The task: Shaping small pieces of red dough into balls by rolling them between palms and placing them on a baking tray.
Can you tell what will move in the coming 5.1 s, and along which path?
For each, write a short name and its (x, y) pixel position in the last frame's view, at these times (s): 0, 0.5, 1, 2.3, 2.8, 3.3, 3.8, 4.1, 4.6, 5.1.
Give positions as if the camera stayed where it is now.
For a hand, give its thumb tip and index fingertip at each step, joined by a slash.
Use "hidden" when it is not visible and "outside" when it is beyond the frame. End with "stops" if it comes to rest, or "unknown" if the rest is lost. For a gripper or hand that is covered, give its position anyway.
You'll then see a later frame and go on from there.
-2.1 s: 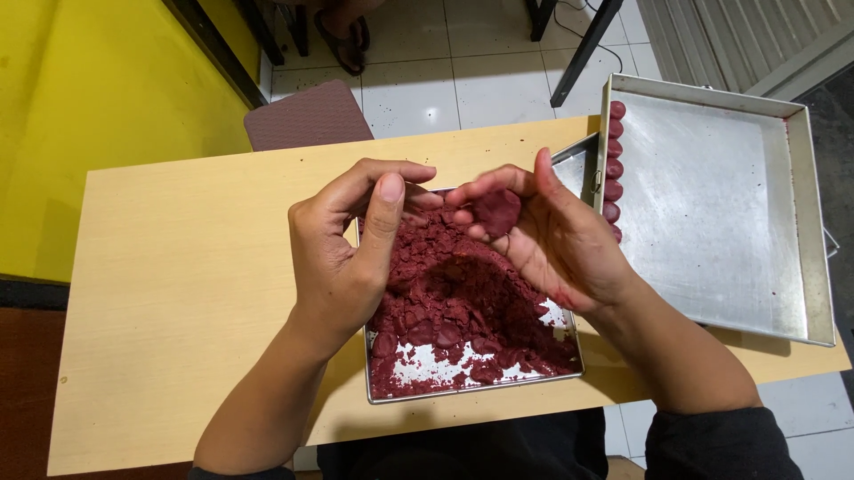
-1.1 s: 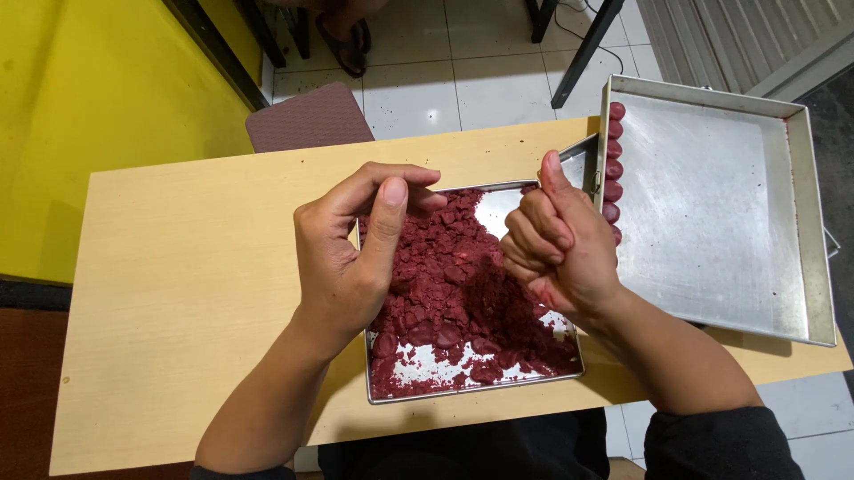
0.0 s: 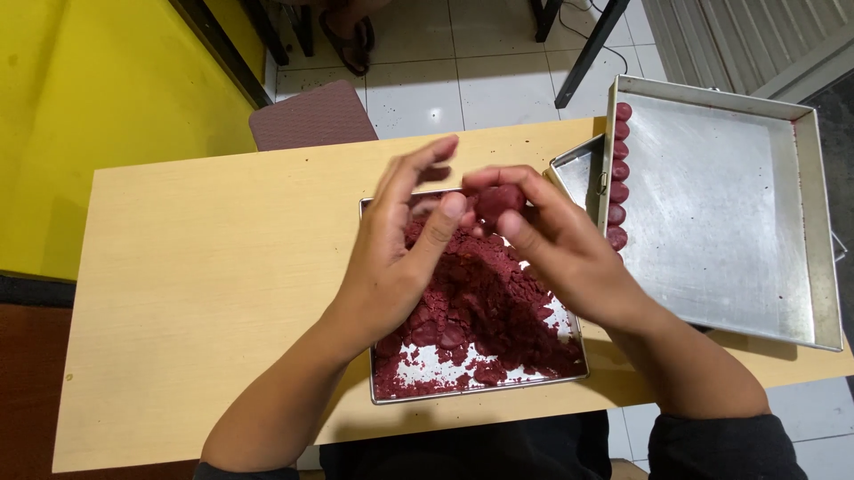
small piece of red dough: (498, 203) (507, 200) (517, 197) hidden hidden (507, 237) hidden hidden hidden hidden
left hand: (459, 200)/(460, 145) (495, 243)/(495, 203) (487, 233)/(491, 202) (457, 189)/(489, 171) (447, 187)/(476, 162) (429, 181)/(457, 149) (427, 179)/(459, 151) (424, 177)/(453, 150) (430, 185)/(469, 158) (399, 180)/(465, 148)
right hand: (496, 221)/(470, 183) (488, 231)/(485, 207) (517, 208)/(508, 180) (507, 230)/(497, 216) (499, 224)/(480, 191) (486, 261)/(459, 247) (488, 251)/(445, 226) (491, 263)/(455, 234) (482, 254)/(475, 235) (426, 281)/(410, 253)

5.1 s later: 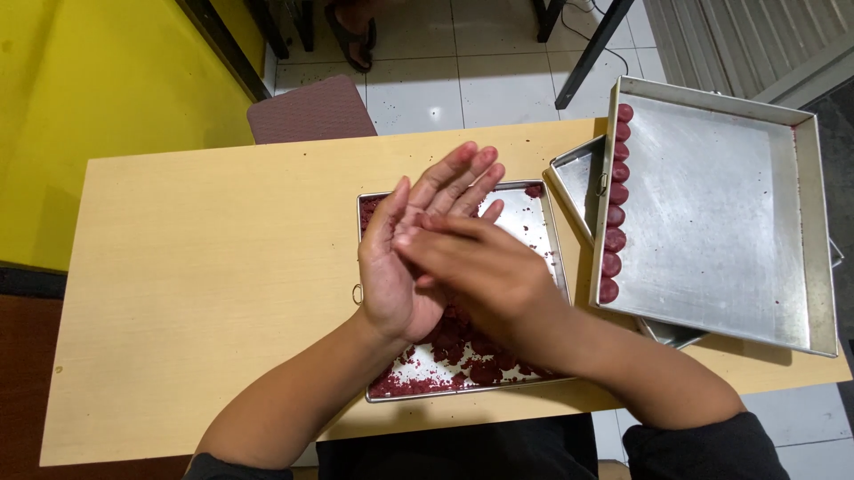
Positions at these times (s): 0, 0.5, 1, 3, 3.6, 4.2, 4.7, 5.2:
left hand: (398, 178)/(465, 147) (425, 204)/(495, 176) (462, 215)/(517, 211) (422, 199)/(496, 180) (431, 218)/(499, 190) (413, 177)/(513, 159) (438, 181)/(522, 166) (428, 176)/(524, 168)
right hand: (424, 281)/(408, 251) (403, 357)/(375, 257) (398, 386)/(369, 273) (428, 416)/(365, 269) (396, 417)/(339, 309) (531, 381)/(462, 262) (489, 374)/(436, 272) (502, 295)/(452, 228)

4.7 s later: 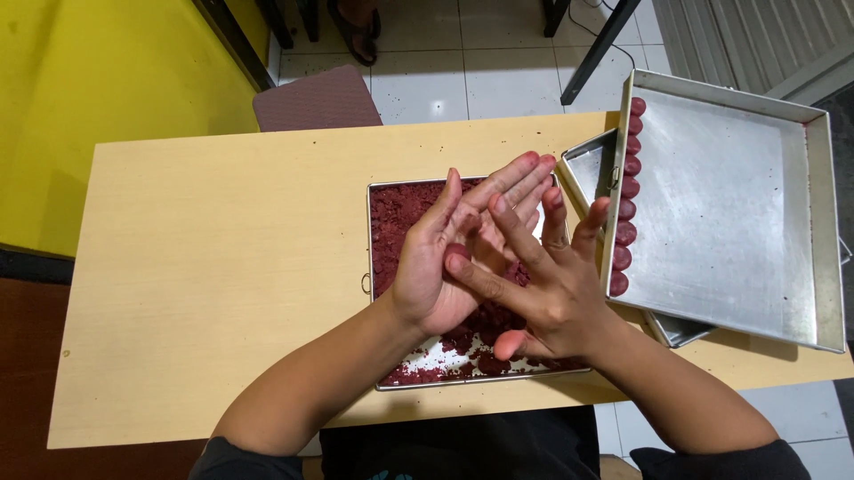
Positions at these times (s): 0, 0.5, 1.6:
left hand: (454, 168)/(537, 155) (442, 163)/(539, 157) (430, 164)/(522, 144)
right hand: (501, 363)/(448, 260) (516, 283)/(466, 216) (512, 352)/(456, 242)

